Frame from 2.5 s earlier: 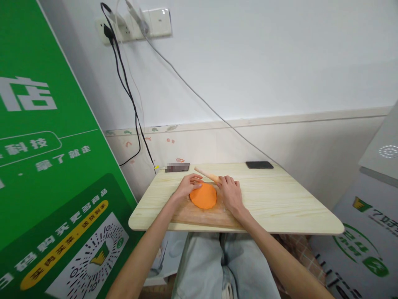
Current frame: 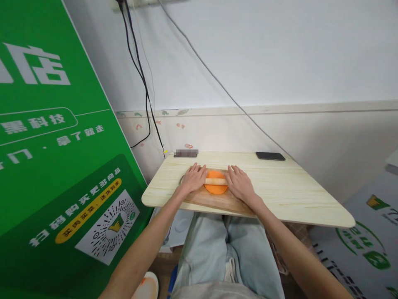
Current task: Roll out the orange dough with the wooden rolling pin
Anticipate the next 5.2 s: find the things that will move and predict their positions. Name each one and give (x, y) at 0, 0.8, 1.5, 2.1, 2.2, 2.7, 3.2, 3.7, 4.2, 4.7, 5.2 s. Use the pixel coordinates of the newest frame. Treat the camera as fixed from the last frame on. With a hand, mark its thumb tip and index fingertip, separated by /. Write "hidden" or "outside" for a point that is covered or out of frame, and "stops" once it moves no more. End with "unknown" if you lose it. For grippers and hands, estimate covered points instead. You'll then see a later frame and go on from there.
wooden rolling pin: (215, 181) (215, 187) (216, 193) (217, 186) (216, 188) (216, 188) (218, 183) (217, 177) (218, 187) (217, 175) (217, 188)
left hand: (206, 173)/(206, 167) (205, 178)/(205, 169) (203, 186)/(200, 176) (204, 178)/(202, 170) (204, 179)/(202, 172) (205, 179)/(206, 172) (206, 174)/(204, 164) (207, 167)/(207, 158) (206, 180)/(205, 171) (208, 162)/(207, 160) (206, 181)/(204, 172)
right hand: (227, 175)/(227, 168) (226, 183)/(228, 174) (228, 194)/(231, 181) (226, 184)/(230, 174) (227, 185)/(230, 175) (227, 184)/(227, 175) (228, 177)/(230, 172) (226, 167)/(226, 167) (230, 182)/(232, 174) (227, 166)/(229, 167) (229, 185)/(232, 176)

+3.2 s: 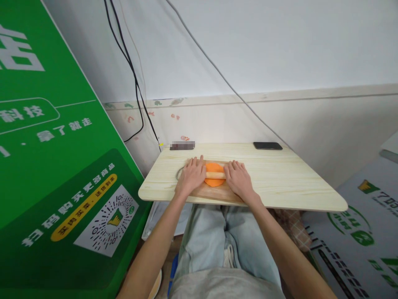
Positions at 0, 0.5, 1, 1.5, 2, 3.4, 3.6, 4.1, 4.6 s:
wooden rolling pin: (215, 175) (214, 169) (216, 178) (214, 167) (215, 180) (214, 166) (215, 172) (214, 172) (213, 180)
left hand: (203, 166)/(201, 157) (204, 159)/(204, 150) (204, 172)/(202, 164) (205, 154)/(204, 152) (204, 173)/(201, 165) (209, 155)/(207, 152) (208, 163)/(207, 159) (209, 163)/(207, 162) (210, 176)/(206, 165)
right hand: (226, 168)/(228, 163) (223, 158)/(223, 158) (227, 174)/(230, 166) (225, 158)/(227, 158) (227, 176)/(230, 167) (222, 158)/(223, 154) (224, 164)/(226, 158) (218, 165)/(223, 158) (216, 180)/(220, 169)

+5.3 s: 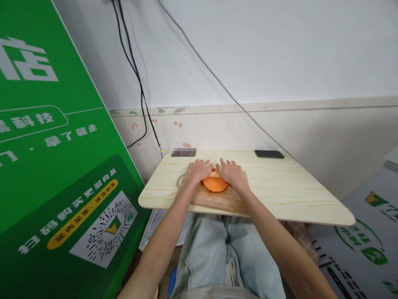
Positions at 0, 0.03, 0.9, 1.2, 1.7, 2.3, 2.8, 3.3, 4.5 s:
wooden rolling pin: (215, 174) (214, 176) (212, 173) (214, 182) (213, 176) (212, 188) (213, 174) (214, 188) (217, 172)
left hand: (210, 165)/(209, 163) (209, 166)/(209, 164) (208, 165)/(207, 161) (210, 178)/(207, 171) (209, 166)/(207, 162) (208, 190)/(207, 176) (210, 166)/(209, 161) (211, 194)/(212, 179) (213, 162)/(211, 156)
right hand: (219, 166)/(222, 160) (219, 166)/(222, 160) (215, 164)/(217, 163) (218, 177)/(219, 172) (218, 166)/(219, 164) (217, 189)/(219, 177) (217, 165)/(218, 162) (218, 191)/(217, 180) (220, 162)/(221, 162)

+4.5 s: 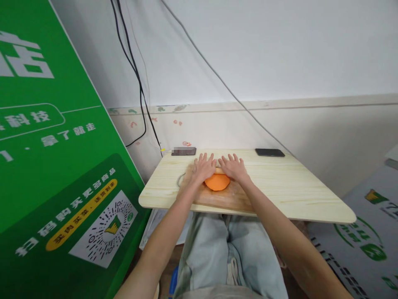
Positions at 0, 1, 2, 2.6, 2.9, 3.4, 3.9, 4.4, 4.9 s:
left hand: (214, 160)/(212, 154) (212, 160)/(211, 162) stops

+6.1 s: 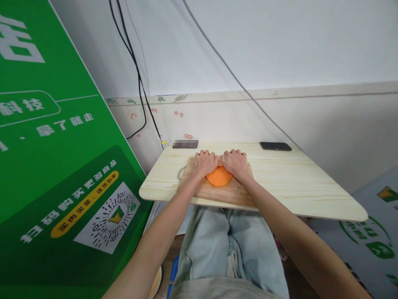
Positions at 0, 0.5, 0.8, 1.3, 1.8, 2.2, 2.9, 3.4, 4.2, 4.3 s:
wooden rolling pin: (220, 164) (220, 161) (220, 159) (220, 160) (220, 162) (220, 164) (220, 173) (221, 177) (220, 174) (221, 171)
left hand: (215, 156)/(213, 159) (215, 152)/(213, 154) (215, 150)/(214, 151) (215, 151)/(214, 152) (215, 153)/(213, 155) (215, 157)/(215, 158) (216, 174)/(217, 165) (218, 184)/(217, 171) (218, 176)/(217, 169) (218, 170)/(217, 166)
right hand: (224, 155)/(226, 156) (225, 151)/(227, 152) (224, 149)/(226, 149) (225, 150)/(227, 151) (225, 153)/(227, 154) (226, 157)/(227, 159) (228, 173)/(227, 162) (226, 183)/(227, 170) (225, 176)/(223, 167) (225, 169)/(223, 163)

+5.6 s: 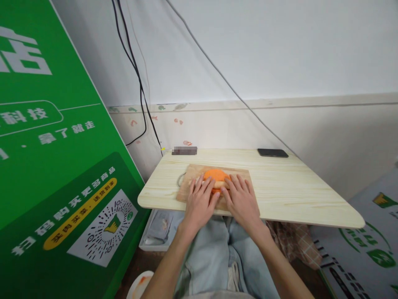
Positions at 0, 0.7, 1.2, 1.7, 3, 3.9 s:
left hand: (217, 192)/(216, 181) (217, 187)/(216, 181) (218, 190)/(217, 182) (219, 194)/(217, 182) (218, 183)/(215, 181) (219, 193)/(216, 182)

